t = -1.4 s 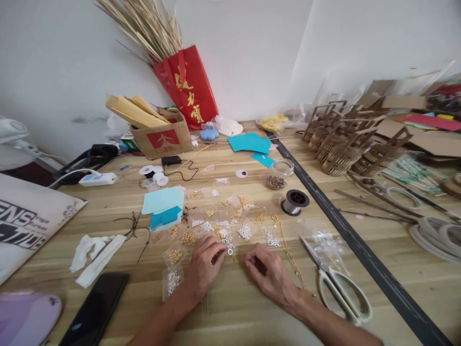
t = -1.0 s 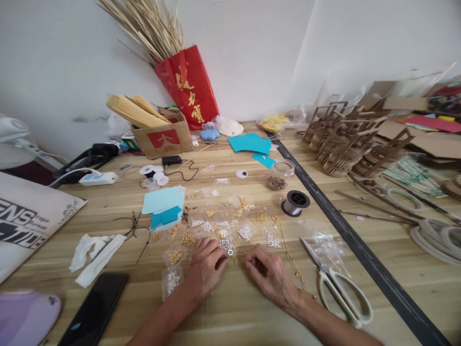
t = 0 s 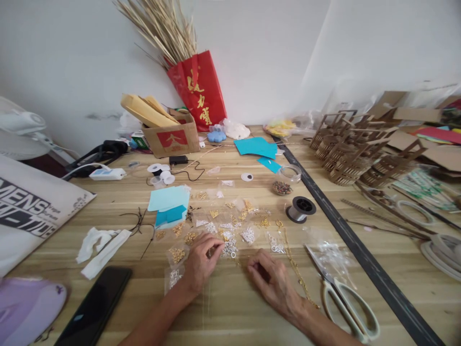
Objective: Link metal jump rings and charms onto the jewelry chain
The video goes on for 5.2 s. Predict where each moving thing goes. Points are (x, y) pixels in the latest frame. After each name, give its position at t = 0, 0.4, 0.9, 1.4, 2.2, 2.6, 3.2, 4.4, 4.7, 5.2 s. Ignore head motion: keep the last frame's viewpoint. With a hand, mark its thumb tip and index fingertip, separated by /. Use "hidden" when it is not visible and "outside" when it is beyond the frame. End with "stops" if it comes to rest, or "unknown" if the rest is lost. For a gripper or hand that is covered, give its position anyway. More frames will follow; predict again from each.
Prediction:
small gold jewelry chain piece: hidden hidden (254, 258) (256, 256) (253, 262) (249, 265) (249, 268) hidden hidden hidden
left hand: (223, 243)/(225, 249) (224, 243)/(224, 249) (224, 244)/(225, 250) (224, 244)/(225, 250) (219, 240)/(221, 246) (212, 235)/(214, 239) (232, 239)/(233, 244) (236, 226)/(236, 232) stops
right hand: (251, 265)/(250, 274) (251, 265)/(250, 274) (254, 257)/(254, 263) (254, 254)/(255, 260) (253, 261)/(254, 268) (252, 265)/(252, 273) stops

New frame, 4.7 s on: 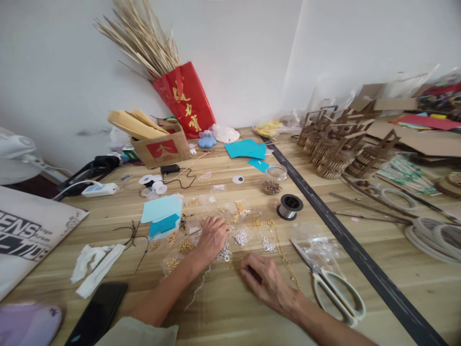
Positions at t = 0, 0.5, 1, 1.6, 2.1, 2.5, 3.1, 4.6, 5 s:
small gold jewelry chain piece: hidden hidden hidden (242, 267) (242, 267) (240, 269) (239, 272) (236, 275) (236, 274)
left hand: (227, 229)/(229, 236) (228, 229)/(227, 238) (226, 229)/(226, 235) (232, 276)/(232, 286) (232, 273)/(233, 280) (225, 267)/(228, 271) (232, 271)/(231, 271) (235, 275)/(232, 273) (235, 276)/(233, 274)

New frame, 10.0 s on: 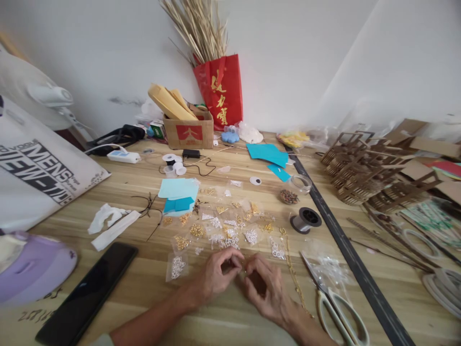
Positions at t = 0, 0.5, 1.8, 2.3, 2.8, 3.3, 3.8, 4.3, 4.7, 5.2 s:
left hand: (238, 269)/(243, 264) (236, 271)/(244, 266) (238, 268)/(246, 268) (240, 268)/(246, 269) (234, 261)/(244, 257) (233, 262)/(243, 257) (233, 263)/(240, 265) (237, 270)/(234, 277) stops
right hand: (246, 276)/(247, 279) (244, 273)/(238, 271) (247, 273)/(239, 272) (246, 271)/(238, 270) (246, 269)/(242, 275) (247, 269)/(244, 279) (246, 270)/(243, 278) stops

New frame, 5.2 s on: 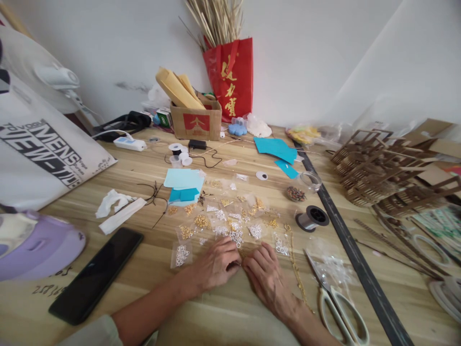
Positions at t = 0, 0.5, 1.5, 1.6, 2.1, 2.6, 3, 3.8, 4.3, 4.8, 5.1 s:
left hand: (240, 264)/(237, 270) (241, 263)/(236, 270) (236, 264)/(233, 269) (236, 264)/(233, 269) (238, 263)/(233, 270) (238, 263)/(234, 270) (239, 262)/(239, 268) (237, 265)/(241, 267) (235, 263)/(239, 267) (240, 260)/(238, 262) (239, 258)/(239, 260)

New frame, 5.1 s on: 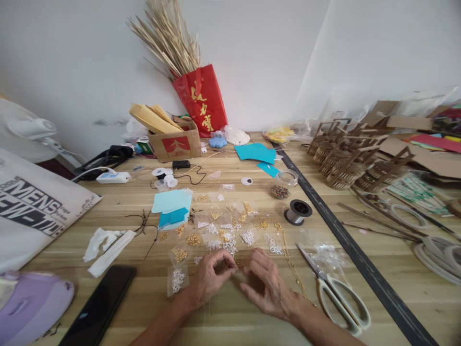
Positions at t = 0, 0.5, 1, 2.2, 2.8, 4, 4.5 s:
left hand: (234, 269)/(234, 271) (233, 271)/(236, 275) (232, 269)/(236, 273) (233, 268)/(238, 268) (237, 268)/(237, 276) (205, 225)/(212, 224) (208, 225)/(213, 227)
right hand: (242, 282)/(245, 281) (242, 274)/(239, 278) (243, 270)/(240, 278) stops

